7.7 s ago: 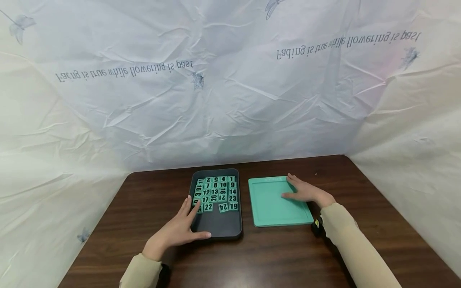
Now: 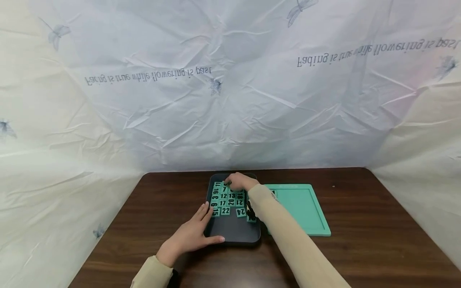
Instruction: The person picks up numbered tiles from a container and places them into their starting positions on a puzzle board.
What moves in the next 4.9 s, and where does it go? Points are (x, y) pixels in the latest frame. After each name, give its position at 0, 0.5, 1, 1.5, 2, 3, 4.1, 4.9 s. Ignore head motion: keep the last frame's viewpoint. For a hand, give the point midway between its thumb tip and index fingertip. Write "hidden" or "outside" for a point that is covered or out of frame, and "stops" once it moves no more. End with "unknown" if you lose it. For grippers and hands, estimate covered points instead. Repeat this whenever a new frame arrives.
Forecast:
teal number 2 tile: (225, 184) (228, 185) (229, 186) (231, 188) (231, 191) (276, 178) (281, 192) (280, 191)
right hand: (227, 185) (231, 187) (231, 186) (231, 190) (233, 189) (281, 175) (287, 194) (282, 194)

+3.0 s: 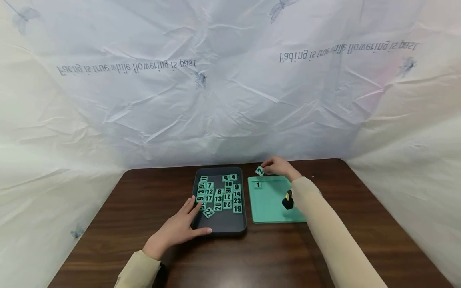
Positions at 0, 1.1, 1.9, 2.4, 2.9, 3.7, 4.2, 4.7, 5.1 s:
teal number 2 tile: (260, 171) (265, 184) stops
right hand: (265, 168) (271, 186) (266, 186) (265, 185) (260, 173) (204, 184) (202, 192) stops

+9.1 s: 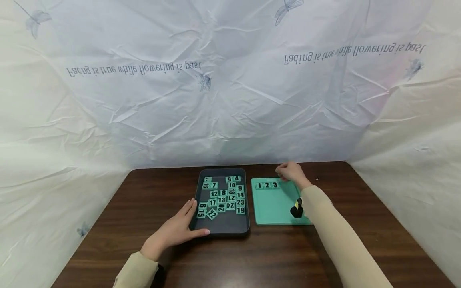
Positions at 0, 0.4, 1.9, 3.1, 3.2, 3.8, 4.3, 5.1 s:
teal number 4 tile: (237, 178) (237, 178) hidden (227, 180) (224, 180) (223, 182) (225, 178) (255, 158)
right hand: (279, 172) (258, 160) (233, 170) (227, 183) (226, 184) (224, 184) (226, 184) (259, 159)

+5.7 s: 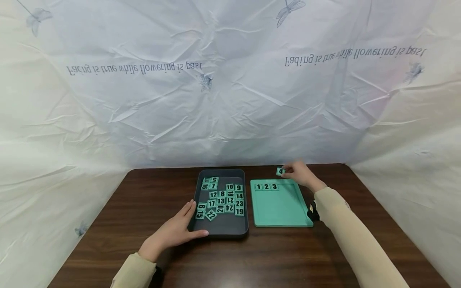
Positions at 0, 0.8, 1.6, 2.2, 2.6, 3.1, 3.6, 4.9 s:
teal number 4 tile: (280, 171) (283, 186) (281, 185) (281, 186) (281, 186) (281, 186) (281, 186) hidden
right hand: (285, 172) (285, 188) (284, 187) (286, 187) (287, 185) (289, 183) (286, 172) (234, 159)

